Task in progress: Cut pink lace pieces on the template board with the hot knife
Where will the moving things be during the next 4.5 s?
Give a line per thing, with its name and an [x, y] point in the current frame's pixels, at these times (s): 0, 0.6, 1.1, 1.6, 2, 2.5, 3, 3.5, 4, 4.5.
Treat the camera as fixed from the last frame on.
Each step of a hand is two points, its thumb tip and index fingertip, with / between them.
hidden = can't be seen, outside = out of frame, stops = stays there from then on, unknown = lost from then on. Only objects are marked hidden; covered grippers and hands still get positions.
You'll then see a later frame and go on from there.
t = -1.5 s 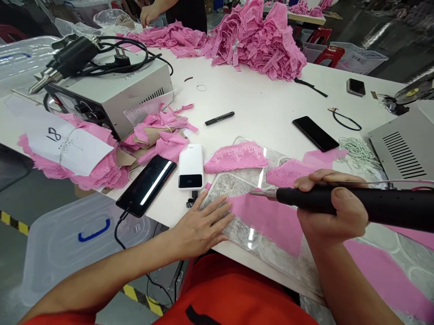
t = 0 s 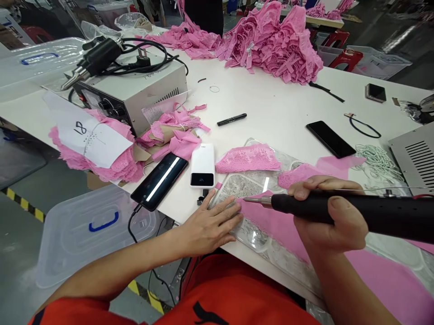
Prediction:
black hot knife: [353, 211] [346, 209] outside outside outside outside outside outside outside outside
left hand: [236, 238]/[242, 218] [234, 238]/[241, 218] [253, 243]/[268, 231] [345, 290]/[350, 267] [332, 283]/[344, 264] [338, 289]/[348, 266] [339, 291]/[350, 266] [342, 281]/[354, 266] [381, 261]/[388, 258] [378, 245]/[378, 245]
right hand: [327, 200]/[322, 193] [309, 195]/[307, 191] outside outside outside outside outside outside outside outside

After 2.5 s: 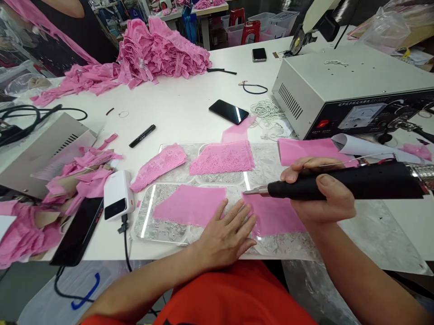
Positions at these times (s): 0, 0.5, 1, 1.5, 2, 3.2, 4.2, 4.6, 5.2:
black hot knife: [346, 183] [345, 184] outside outside outside outside outside outside outside
left hand: [253, 241]/[256, 218] [254, 242]/[257, 217] [250, 234]/[256, 216] [266, 202]/[275, 195] [279, 186]/[280, 185] [285, 193]/[284, 189] [287, 210]/[296, 201] [291, 211]/[296, 201] [291, 212]/[295, 203]
right hand: [317, 178]/[308, 170] [314, 178]/[306, 169] [411, 178]/[396, 165] outside outside [421, 187]/[413, 183] outside outside outside

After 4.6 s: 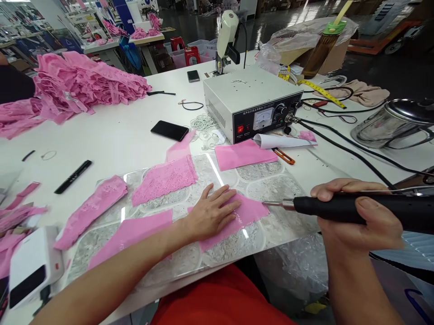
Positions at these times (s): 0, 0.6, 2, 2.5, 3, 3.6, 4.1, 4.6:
black hot knife: [366, 209] [338, 202] [308, 191] [303, 189] [286, 188] [270, 188] [245, 196] [237, 201]
left hand: [234, 215]/[239, 203] [234, 217]/[238, 205] [210, 242]/[217, 222] [201, 247]/[209, 229] [195, 253]/[202, 232] [195, 254]/[201, 233] [198, 260]/[203, 236] [199, 269]/[203, 244]
right hand: [358, 206]/[345, 194] [334, 200]/[322, 186] [302, 191]/[294, 179] [296, 189]/[287, 179] [280, 188]/[271, 177] [263, 186]/[256, 180] [239, 193]/[232, 185] [233, 194]/[226, 189]

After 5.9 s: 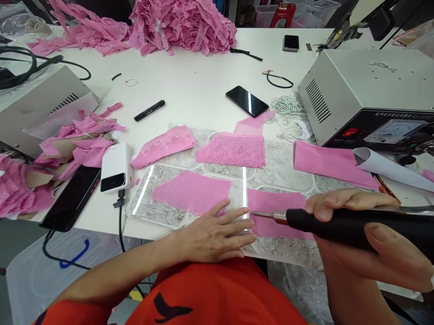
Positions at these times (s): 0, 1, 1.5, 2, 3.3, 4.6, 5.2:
black hot knife: [363, 227] hidden hidden [367, 260] stops
lined pink lace piece: [192, 192] [192, 192] [192, 192] [192, 192] [193, 202] [163, 147] hidden
lined pink lace piece: [281, 213] [291, 216] [248, 203] [202, 188] [190, 199] [158, 143] [151, 146]
left hand: [242, 257]/[253, 239] [288, 213]/[289, 217] unknown

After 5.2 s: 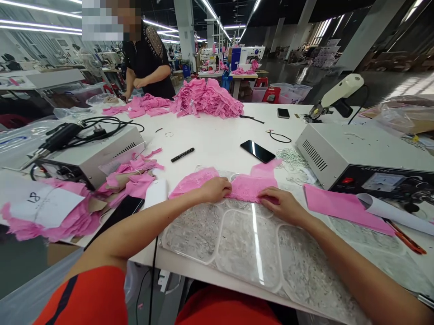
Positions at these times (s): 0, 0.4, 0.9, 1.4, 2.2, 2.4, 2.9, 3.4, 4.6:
sheer pink lace piece: [250, 188] [243, 187] [238, 214] [224, 228] stops
sheer pink lace piece: hidden hidden hidden [239, 190] [240, 189] [238, 189] [237, 186] [259, 187] [321, 255]
left hand: [227, 190]/[227, 197] [229, 185]/[229, 191] [210, 209]/[209, 215] [221, 198]/[221, 202] [222, 193]/[220, 199] [222, 191]/[221, 197] [223, 190]/[225, 193] [254, 195]/[244, 190] [273, 205]/[275, 207]
right hand: [260, 198]/[257, 199] [246, 197]/[247, 192] [264, 229]/[253, 227] [251, 201]/[243, 199] [252, 200]/[243, 198] [242, 197]/[238, 196] [231, 193]/[232, 199] [255, 173]/[257, 177] [349, 249]/[350, 254]

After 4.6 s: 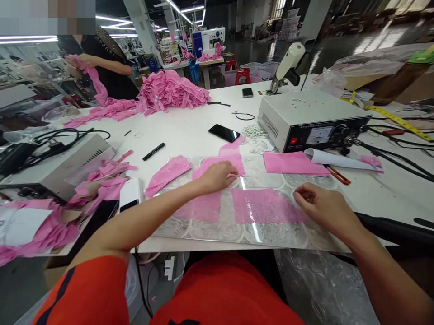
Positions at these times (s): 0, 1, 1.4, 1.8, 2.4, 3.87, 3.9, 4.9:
plain pink mesh piece: hidden [287, 161] [285, 161] [268, 199] [274, 209] [270, 206] stops
right hand: [297, 197]/[299, 201] [299, 174]/[294, 173] [298, 169]/[294, 169] [293, 209]/[284, 208] [310, 211]/[306, 215] [312, 208]/[311, 218] [311, 208]/[310, 217] [305, 210]/[303, 218]

